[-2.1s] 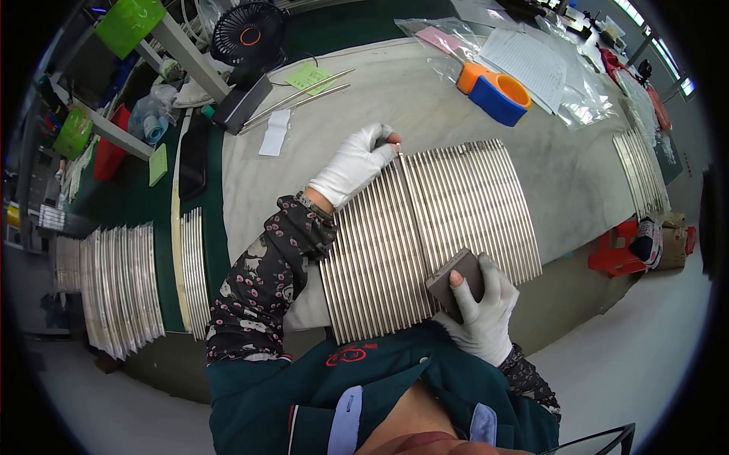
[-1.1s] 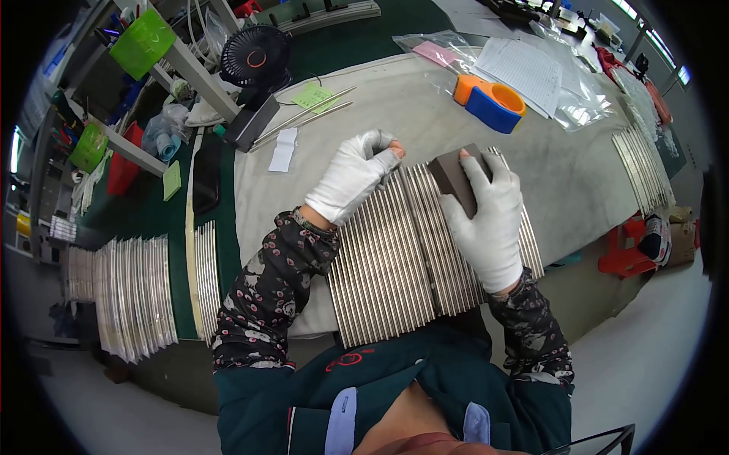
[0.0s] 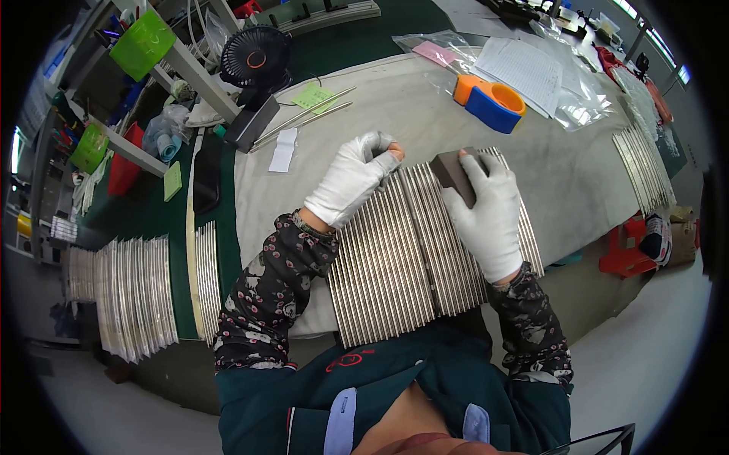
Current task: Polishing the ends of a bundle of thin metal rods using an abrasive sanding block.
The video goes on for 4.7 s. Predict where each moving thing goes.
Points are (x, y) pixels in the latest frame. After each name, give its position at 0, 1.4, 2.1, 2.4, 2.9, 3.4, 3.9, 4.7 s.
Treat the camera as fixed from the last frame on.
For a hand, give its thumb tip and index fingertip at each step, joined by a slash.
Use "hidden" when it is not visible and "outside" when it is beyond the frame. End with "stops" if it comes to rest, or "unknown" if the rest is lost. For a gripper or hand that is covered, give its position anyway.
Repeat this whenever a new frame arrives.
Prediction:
dark brown sanding block: (458, 177) (552, 193) (559, 201) (554, 202) (553, 200) (552, 198) (551, 196) (399, 302)
left hand: (399, 155)/(400, 156) (397, 160)/(391, 162) (443, 321)/(454, 265) (424, 351)/(447, 299) (427, 345)/(446, 300) (403, 348)/(420, 307) (411, 346)/(437, 324) (383, 237)/(389, 196)
right hand: (445, 194)/(464, 155) (547, 202)/(560, 175) (557, 208)/(568, 186) (551, 209)/(564, 186) (549, 207)/(562, 183) (548, 204)/(562, 181) (546, 201)/(561, 179) (419, 310)/(417, 268)

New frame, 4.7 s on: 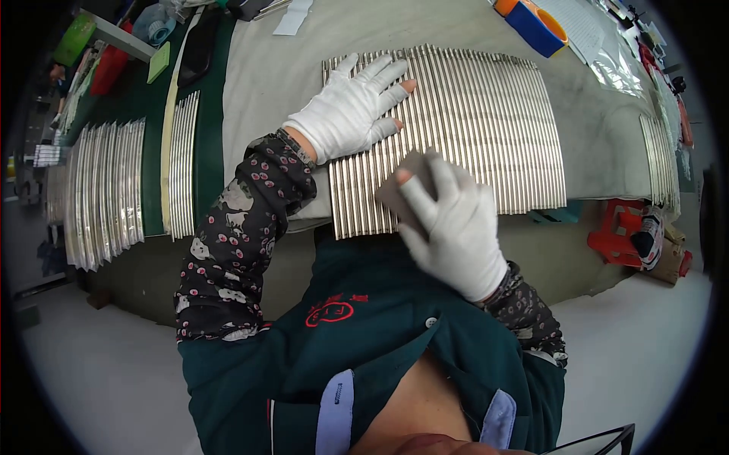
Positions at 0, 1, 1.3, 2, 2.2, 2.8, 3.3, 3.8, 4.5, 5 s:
dark brown sanding block: (410, 191) (501, 177) (536, 210) (587, 227) (579, 210) (605, 155) stops
wide row of thin metal rods: (447, 134) (441, 134) (444, 137) (448, 134) (446, 136) (434, 134) (409, 141) (403, 143) (411, 138) (413, 134)
left hand: (392, 123)/(406, 80) (389, 119)/(406, 77) (397, 119)/(406, 71) (517, 150)/(538, 127) (521, 162)/(536, 133) (407, 235)/(435, 186) (333, 235)/(364, 180) (329, 240)/(363, 187) (441, 54)/(445, 37) (440, 57)/(440, 55)
right hand: (426, 211)/(434, 157) (492, 195)/(504, 152) (512, 224)/(551, 190) (569, 232)/(600, 217) (563, 219)/(589, 197) (510, 201)/(512, 140) (438, 223)/(407, 152) (515, 182)/(532, 124) (479, 230)/(485, 204) (479, 208)/(486, 205)

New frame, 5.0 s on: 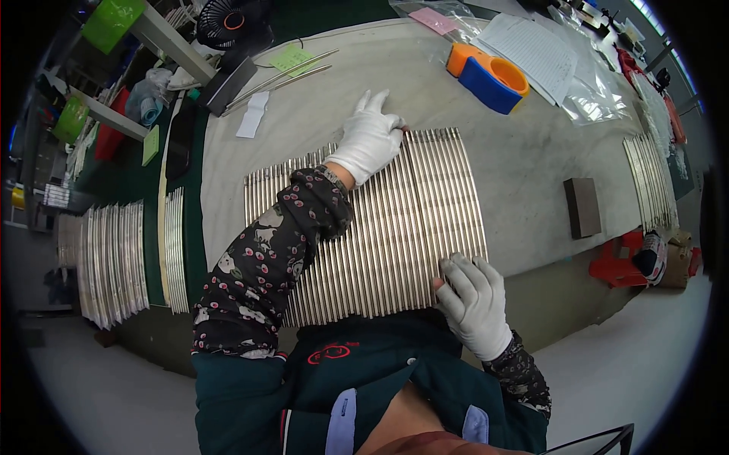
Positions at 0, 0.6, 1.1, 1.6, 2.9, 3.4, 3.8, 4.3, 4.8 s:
dark brown sanding block: (582, 207) (582, 207) (582, 207) (546, 188) (531, 202) (539, 194) (561, 190) stops
single thin metal rod: (419, 216) (497, 206) (504, 223) (504, 225) (508, 227) (510, 227) (506, 212) hidden hidden
left hand: (399, 134)/(401, 131) (488, 112)/(483, 112) (492, 137)/(491, 146) (489, 141)/(489, 149) (493, 143)/(492, 153) (493, 142)/(490, 150) (484, 126)/(482, 132) (369, 302)/(379, 241) (385, 336)/(405, 281)
right hand: (438, 289)/(443, 286) (495, 298)/(499, 286) (525, 298)/(544, 271) (530, 207)/(551, 174) (513, 223)/(526, 189) (518, 213)/(533, 180) (529, 245)/(546, 204) (476, 270)/(487, 221) (443, 310)/(436, 246)

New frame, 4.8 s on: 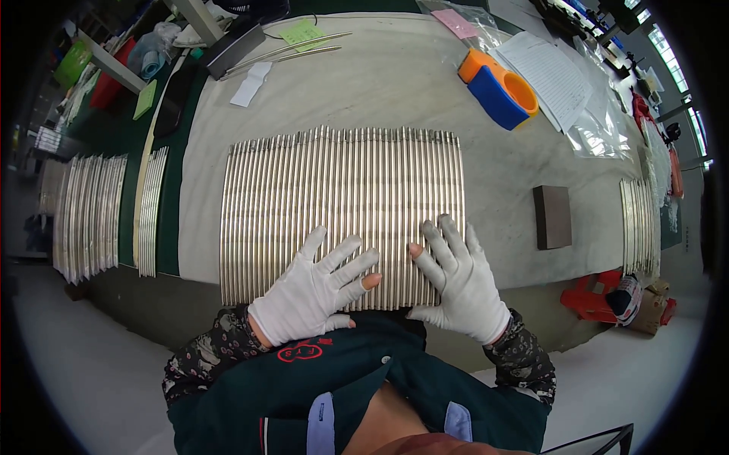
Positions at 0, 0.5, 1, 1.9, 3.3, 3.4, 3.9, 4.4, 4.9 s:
dark brown sanding block: (552, 217) (552, 217) (552, 217) (491, 157) (451, 147) (478, 147) (432, 151) (452, 128) (491, 136)
wide row of thin metal rods: (342, 216) (345, 217) (348, 213) (354, 218) (352, 219) (355, 217) (350, 217) (354, 220) (356, 223)
left hand: (348, 329)/(377, 277) (367, 325)/(397, 280) (370, 335)/(411, 284) (446, 280)/(475, 245) (444, 280)/(475, 244) (444, 280)/(475, 243) (442, 278)/(464, 242) (456, 278)/(477, 238) (460, 273)/(480, 242)
right hand: (411, 314)/(415, 248) (420, 316)/(427, 247) (440, 302)/(467, 229) (479, 177)/(502, 145) (477, 158)/(497, 136) (488, 158)/(509, 139) (463, 161)/(481, 129) (439, 155)/(456, 122) (471, 151)/(490, 123)

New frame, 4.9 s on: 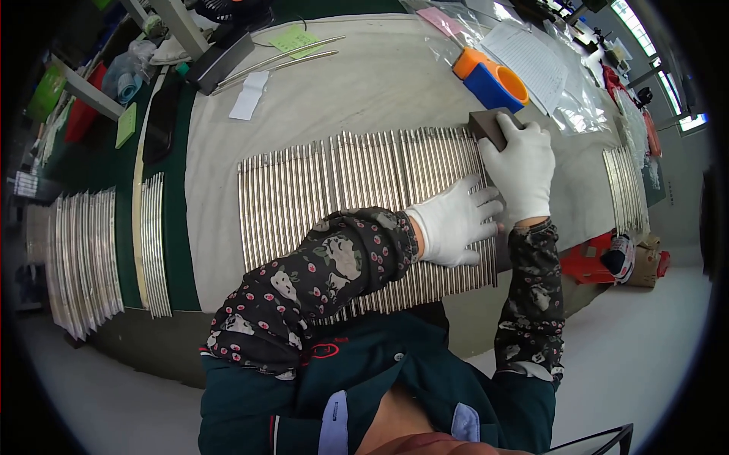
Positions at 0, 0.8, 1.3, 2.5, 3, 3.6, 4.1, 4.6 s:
dark brown sanding block: (496, 130) (529, 178) (395, 148) (371, 281) (366, 286) (524, 270) (528, 181) (530, 167)
single thin metal rod: hidden hidden hidden (345, 229) (346, 223) (534, 215) (529, 213) (526, 209)
left hand: (478, 256)/(490, 226) (331, 303)/(366, 254) (383, 309)/(418, 266) (327, 143)/(331, 130) (332, 130)/(332, 116) (525, 112)/(518, 120) (511, 116)/(506, 121) (505, 115)/(499, 123)
right hand: (475, 144)/(489, 116) (526, 189)/(539, 164) (409, 166)/(418, 128) (370, 318)/(371, 262) (362, 311)/(369, 277) (496, 275)/(541, 268) (503, 205)/(547, 167) (505, 191)/(536, 149)

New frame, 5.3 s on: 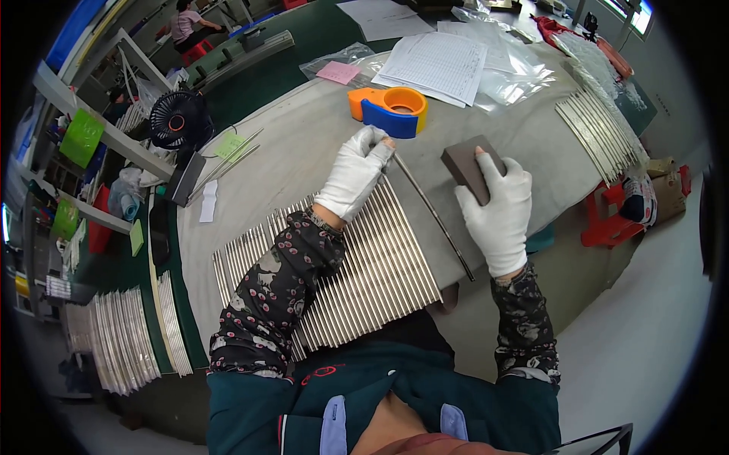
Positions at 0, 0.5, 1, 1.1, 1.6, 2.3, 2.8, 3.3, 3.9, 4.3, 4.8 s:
dark brown sanding block: (473, 168) (475, 173) (487, 186) stops
single thin metal rod: (436, 216) (433, 216) (436, 217) (436, 214) (418, 228) hidden hidden hidden hidden hidden hidden
left hand: (391, 140)/(391, 146) (387, 140)/(388, 147) (395, 144)/(391, 155) (389, 144)/(382, 148) (372, 351)/(375, 296) (384, 361)/(392, 299) (299, 348)/(275, 295) (342, 366)/(338, 316) (329, 370)/(320, 314) (306, 377)/(283, 321) (255, 341)/(232, 285)
right hand: (452, 200)/(466, 155) (452, 205)/(468, 158) (458, 240)/(466, 194) (450, 245)/(450, 210) (419, 279)/(411, 237) (425, 305)/(402, 248) (410, 294)/(403, 231) (358, 363)/(337, 307) (351, 360)/(325, 312) (326, 378)/(295, 328) (364, 313)/(356, 254)

